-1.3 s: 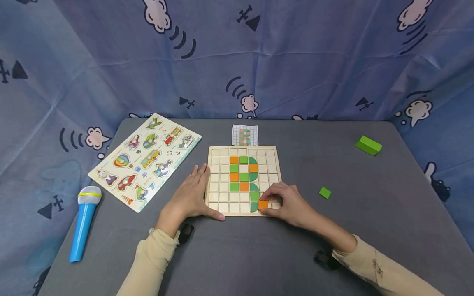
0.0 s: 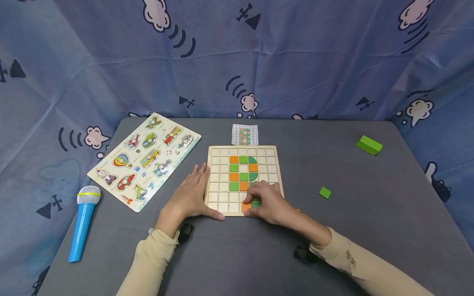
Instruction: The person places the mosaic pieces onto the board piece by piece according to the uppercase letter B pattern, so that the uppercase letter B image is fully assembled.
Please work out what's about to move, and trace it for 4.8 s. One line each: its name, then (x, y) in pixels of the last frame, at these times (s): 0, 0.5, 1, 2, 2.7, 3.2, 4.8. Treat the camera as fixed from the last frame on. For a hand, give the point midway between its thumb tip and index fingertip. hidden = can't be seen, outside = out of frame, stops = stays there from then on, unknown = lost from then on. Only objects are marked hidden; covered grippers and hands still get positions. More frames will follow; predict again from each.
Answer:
green square mosaic tile: (325, 192) (325, 192) (325, 192) hidden (326, 196) (283, 194) (234, 208)
right hand: (252, 210) (252, 211) (260, 209) (302, 203) (324, 194) (286, 197) (242, 205)

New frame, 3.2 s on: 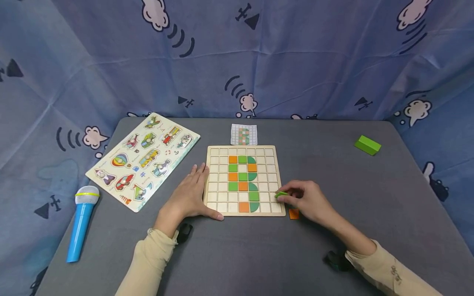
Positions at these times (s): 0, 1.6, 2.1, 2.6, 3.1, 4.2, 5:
green square mosaic tile: (282, 194) (232, 208) stops
orange square mosaic tile: (294, 215) (294, 215) (294, 215) (294, 215) (294, 214) (260, 193) (237, 197)
right hand: (285, 197) (241, 205) (266, 192) (294, 200) (300, 214) (266, 195) (243, 197)

